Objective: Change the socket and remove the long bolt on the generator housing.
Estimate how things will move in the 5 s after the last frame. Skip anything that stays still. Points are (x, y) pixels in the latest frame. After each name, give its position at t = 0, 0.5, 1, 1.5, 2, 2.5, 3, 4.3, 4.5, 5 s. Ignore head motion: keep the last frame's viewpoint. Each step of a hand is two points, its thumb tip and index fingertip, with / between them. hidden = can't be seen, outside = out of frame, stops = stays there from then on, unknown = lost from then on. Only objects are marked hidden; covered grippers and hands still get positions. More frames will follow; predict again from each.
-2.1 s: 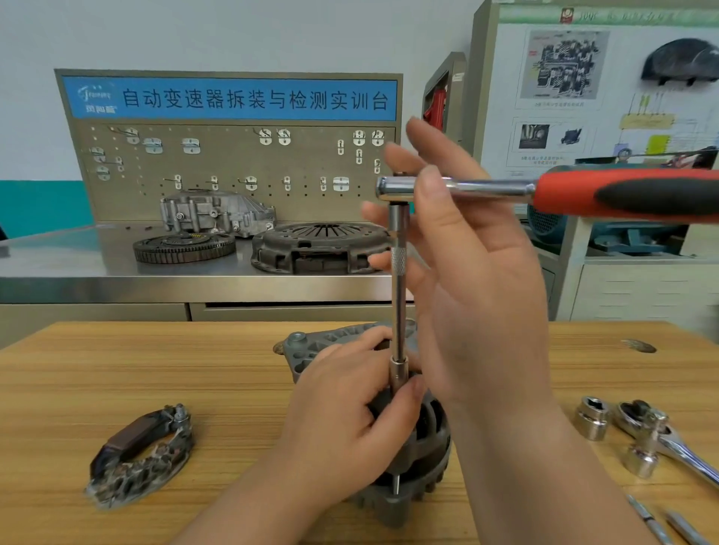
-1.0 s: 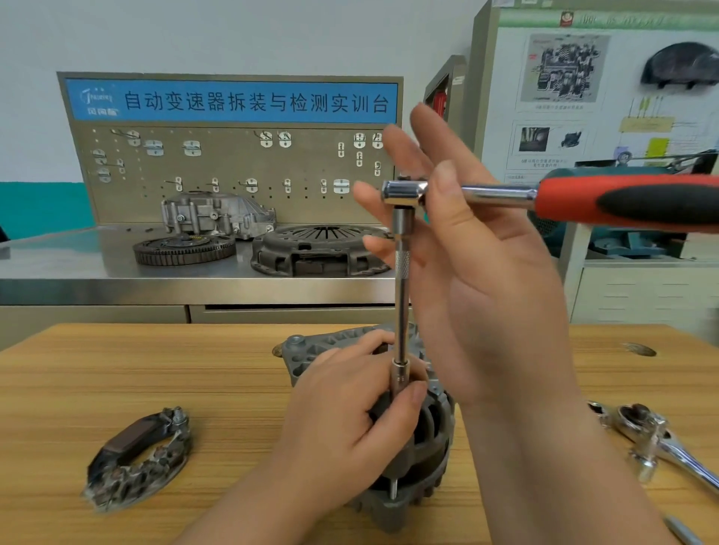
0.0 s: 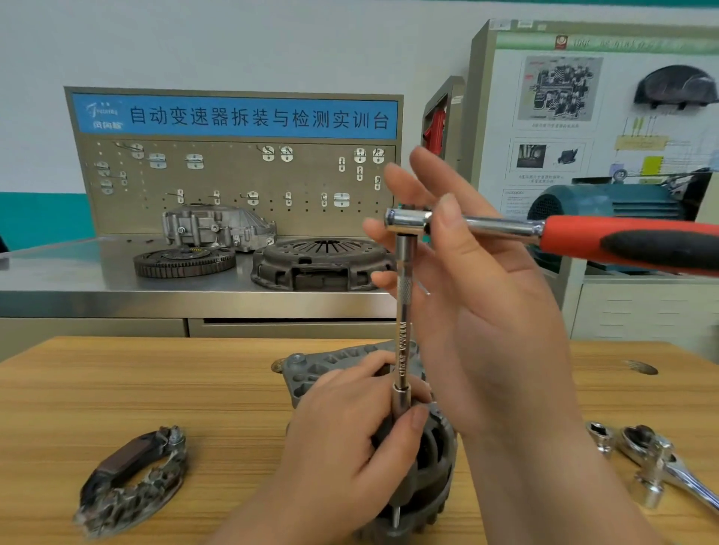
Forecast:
red-handled ratchet wrench with extension and socket: (517, 229) (502, 230) (506, 227) (504, 222) (522, 232) (504, 230) (512, 228) (498, 219) (506, 224) (499, 229)
left hand: (425, 397)/(413, 433) (429, 401)/(411, 432) (428, 396)/(434, 430) (425, 403)/(404, 429) (426, 395)/(413, 436) (424, 392)/(408, 430) (425, 395)/(413, 426) (427, 395)/(409, 436) stops
right hand: (436, 206)/(399, 162) (415, 211)/(391, 161) (416, 211)/(389, 162) (406, 221)/(389, 169) (435, 209)/(407, 163) (421, 211)/(400, 157) (424, 208)/(398, 160) (456, 191)/(396, 176) (429, 206)/(398, 162) (422, 207)/(399, 153)

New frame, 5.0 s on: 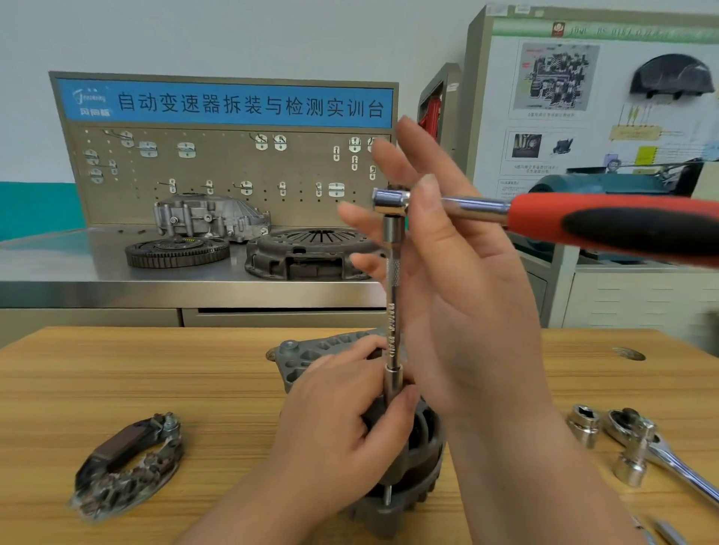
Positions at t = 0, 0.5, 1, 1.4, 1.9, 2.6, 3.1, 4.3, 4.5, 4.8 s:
red-handled ratchet wrench with extension and socket: (488, 210) (490, 204) (490, 204) (498, 205) (486, 206) (488, 205) (487, 204) (507, 204) (510, 205) (502, 203)
left hand: (417, 381)/(402, 421) (420, 379)/(420, 428) (419, 374)/(393, 416) (418, 378)/(424, 424) (418, 376)/(410, 415) (418, 379)/(396, 415) stops
right hand: (411, 186)/(388, 132) (419, 184)/(391, 141) (414, 184)/(383, 135) (417, 186)/(391, 142) (412, 186)/(387, 135) (458, 180)/(382, 157) (455, 176)/(382, 158) (422, 184)/(388, 145) (447, 173)/(392, 144) (423, 180)/(386, 146)

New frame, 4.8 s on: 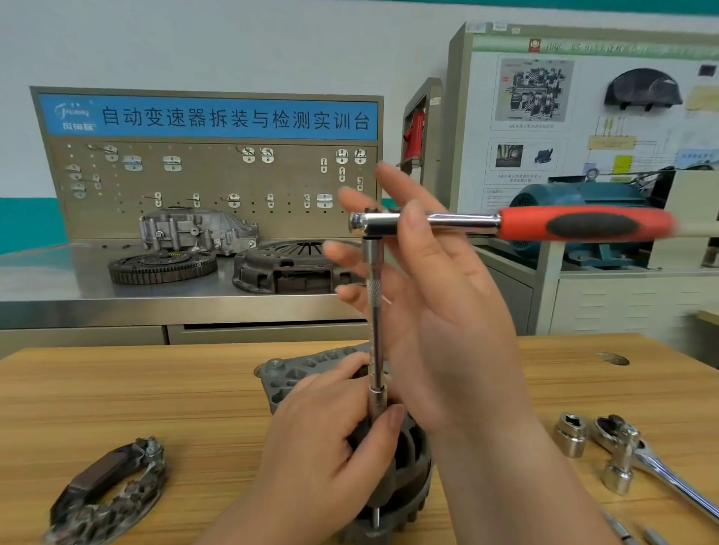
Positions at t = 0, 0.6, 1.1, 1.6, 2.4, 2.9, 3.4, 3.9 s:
left hand: (401, 401)/(379, 435) (402, 403)/(392, 442) (403, 404)/(397, 444) (399, 401)/(379, 434) (406, 401)/(375, 441) (406, 402)/(380, 436) (407, 404)/(384, 435) (409, 402)/(387, 434)
right hand: (399, 204)/(362, 171) (386, 217)/(356, 169) (379, 222)/(355, 174) (380, 221)/(356, 170) (429, 200)/(360, 180) (444, 193)/(367, 171) (431, 195)/(358, 180) (424, 197)/(359, 182)

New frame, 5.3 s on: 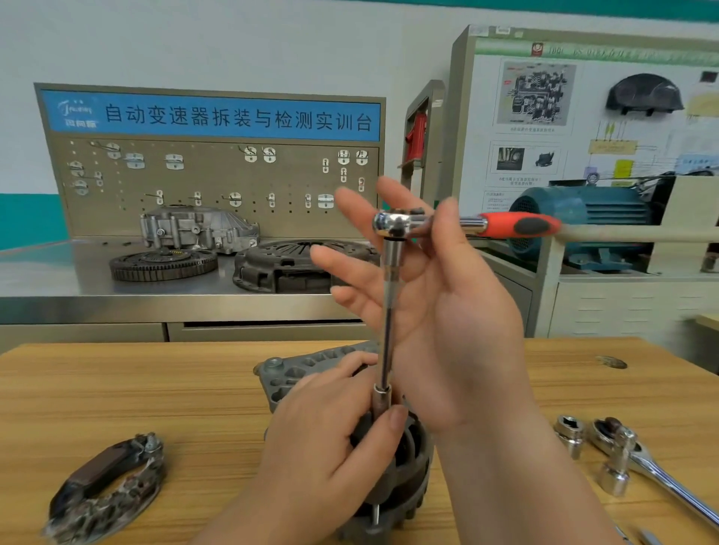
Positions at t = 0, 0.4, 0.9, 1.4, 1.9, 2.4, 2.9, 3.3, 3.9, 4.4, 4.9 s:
red-handled ratchet wrench with extension and socket: (471, 225) (488, 229) (481, 226) (481, 229) (473, 228) (475, 228) (481, 232) (464, 240) (488, 230) (489, 229) (479, 225)
right hand: (441, 200)/(366, 177) (412, 198)/(371, 164) (409, 198)/(365, 169) (402, 208)/(369, 166) (400, 203)/(357, 157) (398, 209)/(355, 164) (400, 202)/(366, 156) (388, 215)/(362, 165) (415, 200)/(366, 166) (428, 196)/(377, 163) (425, 194)/(366, 169)

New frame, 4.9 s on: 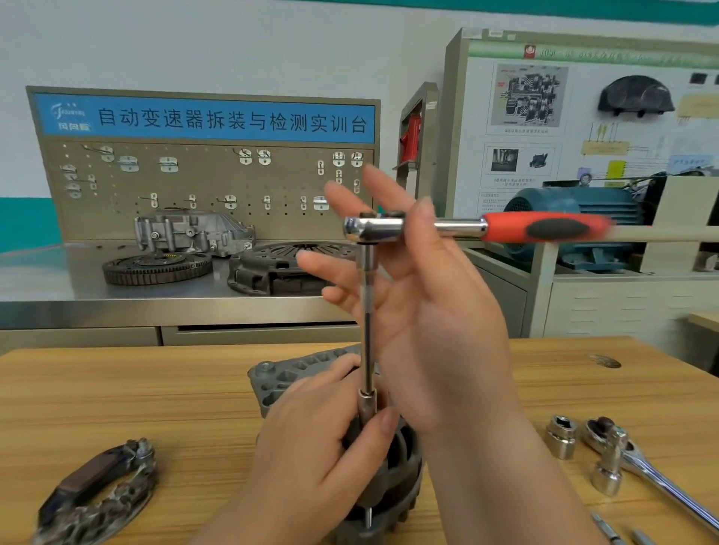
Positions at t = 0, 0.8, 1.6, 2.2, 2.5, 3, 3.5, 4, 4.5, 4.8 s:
red-handled ratchet wrench with extension and socket: (465, 227) (445, 243) (456, 226) (465, 239) (473, 230) (472, 229) (477, 231) (477, 232) (467, 230) (452, 245)
right hand: (409, 196)/(351, 172) (352, 217)/(341, 165) (415, 201)/(345, 189) (382, 216)/(348, 171) (439, 201)/(358, 182) (427, 192)/(356, 169) (419, 203)/(357, 175) (412, 203)/(352, 170) (415, 201)/(344, 177) (348, 219)/(349, 164)

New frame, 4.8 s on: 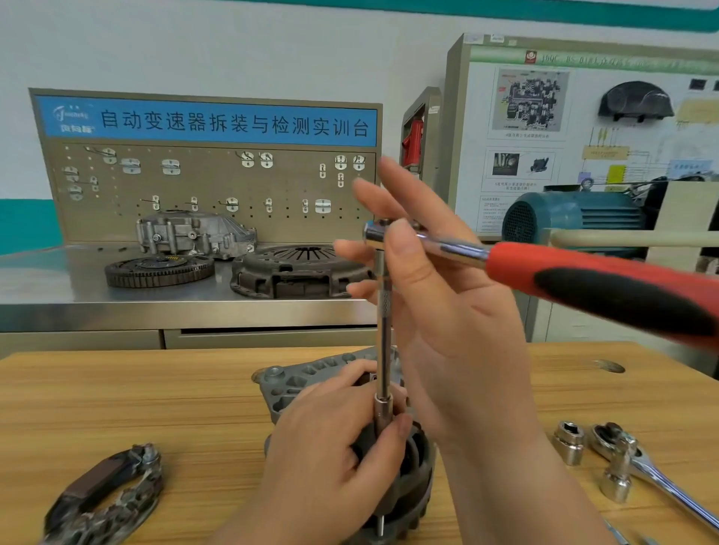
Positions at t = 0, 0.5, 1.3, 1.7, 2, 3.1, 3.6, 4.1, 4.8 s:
red-handled ratchet wrench with extension and socket: (470, 253) (483, 244) (472, 230) (493, 239) (478, 248) (459, 243) (478, 244) (498, 239) (487, 237)
left hand: (411, 412)/(398, 437) (410, 411)/(397, 437) (411, 415)/(386, 446) (411, 413)/(384, 440) (409, 410)/(410, 454) (410, 406)/(385, 433) (409, 406)/(381, 435) (415, 412)/(383, 445) (408, 409)/(392, 451)
right hand: (370, 228)/(370, 173) (394, 226)/(369, 178) (436, 209)/(361, 189) (418, 219)/(375, 181) (392, 228)/(378, 179) (384, 224)/(366, 175) (401, 222)/(357, 186) (430, 213)/(387, 180) (407, 215)/(371, 181)

